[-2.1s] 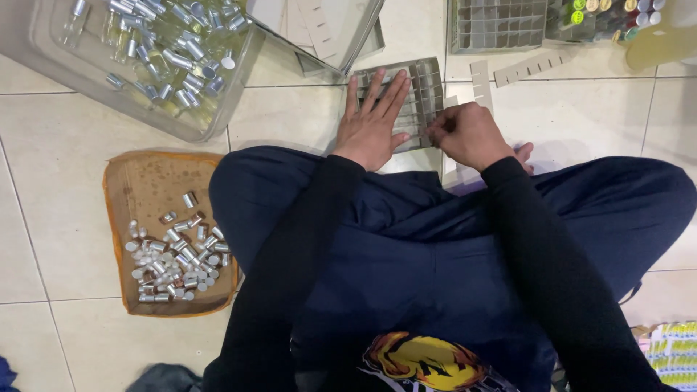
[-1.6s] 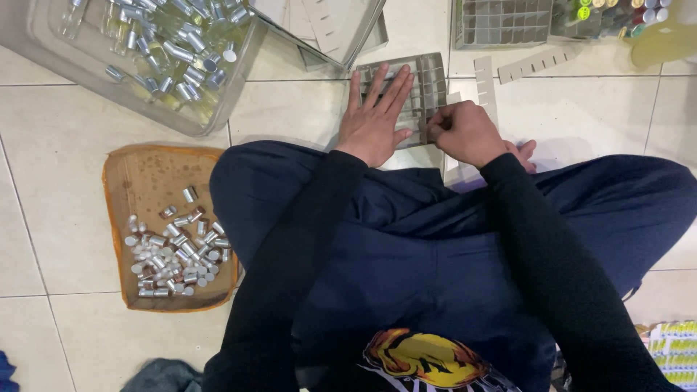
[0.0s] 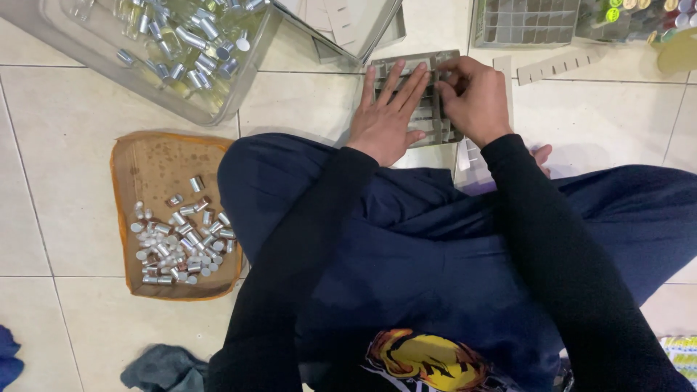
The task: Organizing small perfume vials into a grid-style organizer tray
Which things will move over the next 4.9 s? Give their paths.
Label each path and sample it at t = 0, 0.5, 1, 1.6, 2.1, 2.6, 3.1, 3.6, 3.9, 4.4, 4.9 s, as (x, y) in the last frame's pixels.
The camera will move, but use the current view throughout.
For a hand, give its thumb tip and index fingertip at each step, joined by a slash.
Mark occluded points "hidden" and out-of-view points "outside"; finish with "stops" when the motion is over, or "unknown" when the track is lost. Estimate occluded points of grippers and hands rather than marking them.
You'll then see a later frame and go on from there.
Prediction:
slotted cardboard divider strip: (504, 78) (504, 78) (506, 93) (505, 95) (442, 95) (441, 90) (441, 91) stops
left hand: (426, 131)/(428, 74) (426, 132)/(428, 75) (430, 126)/(430, 70) (385, 118)/(362, 95) (404, 99)/(400, 92) (420, 83)/(418, 83) (421, 86)/(419, 87) (423, 87)/(420, 85) (418, 85)/(418, 91) (420, 89)/(416, 96) (419, 90)/(415, 99)
right hand: (441, 84)/(437, 72) (442, 87)/(437, 83) (509, 105)/(518, 100) (500, 104)/(505, 97) (446, 98)/(448, 92) (441, 101)/(444, 97) (437, 103)/(439, 110) (435, 104)/(437, 105) (437, 97)/(438, 91) (434, 95)/(435, 89) (430, 99)/(432, 95)

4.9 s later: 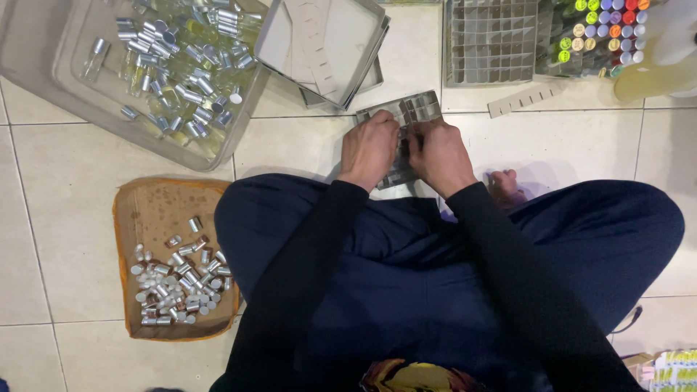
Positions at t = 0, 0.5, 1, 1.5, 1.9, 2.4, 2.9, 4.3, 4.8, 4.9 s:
right hand: (410, 137)/(412, 132) (411, 138)/(412, 137) (410, 137)/(413, 130) (416, 137)/(418, 133) (413, 147)/(420, 146) stops

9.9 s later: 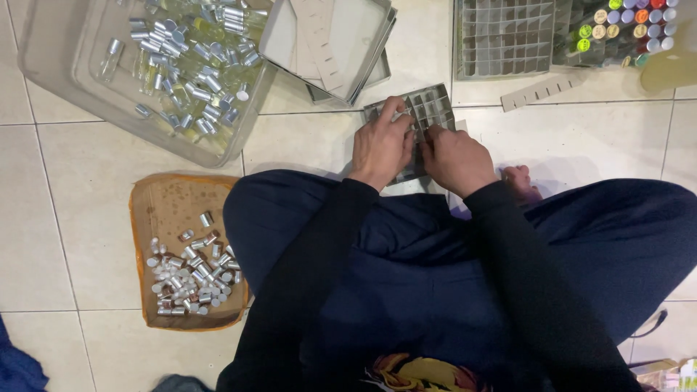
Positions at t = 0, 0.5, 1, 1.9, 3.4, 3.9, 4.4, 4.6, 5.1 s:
small gray grid organizer tray: (411, 133) (411, 132) (412, 131) (412, 134) (412, 117) stops
slotted cardboard divider strip: (540, 90) (540, 90) (540, 90) (540, 90) (540, 90) (531, 100) (529, 95) (505, 105) (431, 108)
left hand: (411, 134)/(410, 126) (416, 141)/(414, 135) (412, 142)/(406, 144) (416, 144)/(410, 138) (376, 210)/(375, 216) (392, 199)/(386, 205) (402, 159)/(410, 147) (418, 143)/(423, 131) (421, 109)/(419, 117)
right hand: (425, 144)/(431, 147) (435, 159)/(442, 162) (430, 155)/(440, 162) (436, 164)/(440, 163) (555, 42)/(537, 43) (536, 119)/(530, 106) (522, 108)/(525, 102) (517, 103)/(520, 99) (429, 132)/(440, 98)

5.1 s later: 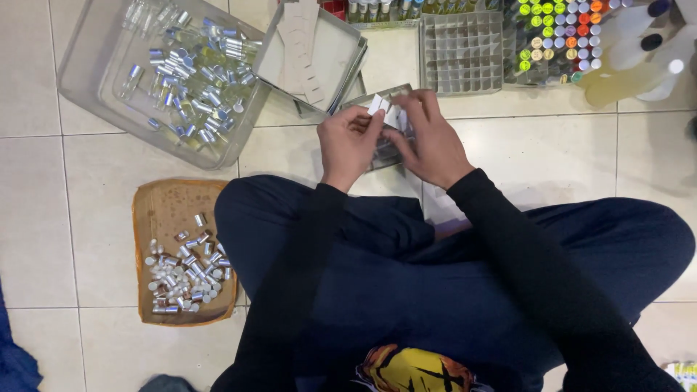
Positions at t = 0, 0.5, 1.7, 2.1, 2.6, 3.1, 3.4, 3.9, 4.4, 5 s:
slotted cardboard divider strip: (393, 114) (392, 114) (380, 126) stops
left hand: (380, 112)/(380, 119) (345, 132)/(338, 131) (358, 136)/(349, 136) (354, 133)/(343, 138) (359, 132)/(349, 137) (364, 117)/(367, 109) (368, 115)/(371, 110) (368, 118)/(370, 109) (366, 117)/(367, 106) (369, 118)/(366, 104)
right hand: (388, 130)/(394, 102) (395, 125)/(398, 113) (379, 131)/(379, 120) (382, 130)/(381, 119) (375, 133)/(375, 122) (381, 132)/(381, 120) (381, 131)/(378, 122) stops

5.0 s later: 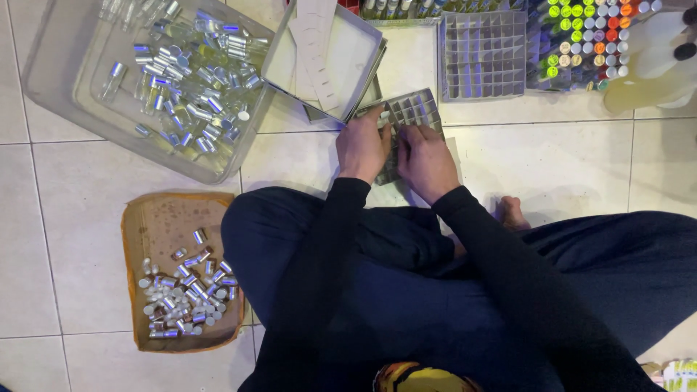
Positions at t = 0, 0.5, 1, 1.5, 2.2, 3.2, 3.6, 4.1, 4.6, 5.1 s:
left hand: (387, 126)/(383, 110) (388, 140)/(389, 136) (388, 140)/(390, 141) (386, 139)/(388, 141) (386, 139)/(388, 140) (391, 164)/(394, 159) (391, 165)/(395, 159) (389, 155)/(392, 158) (392, 159)/(393, 160) (385, 149)/(391, 148)
right hand: (399, 145)/(398, 135) (404, 146)/(402, 135) (401, 149)/(399, 140) (400, 148)/(396, 138) (402, 153)/(400, 142) (416, 173)/(412, 162) (411, 173)/(404, 151) (410, 166)/(404, 141) (409, 166)/(402, 140) (406, 168)/(401, 146)

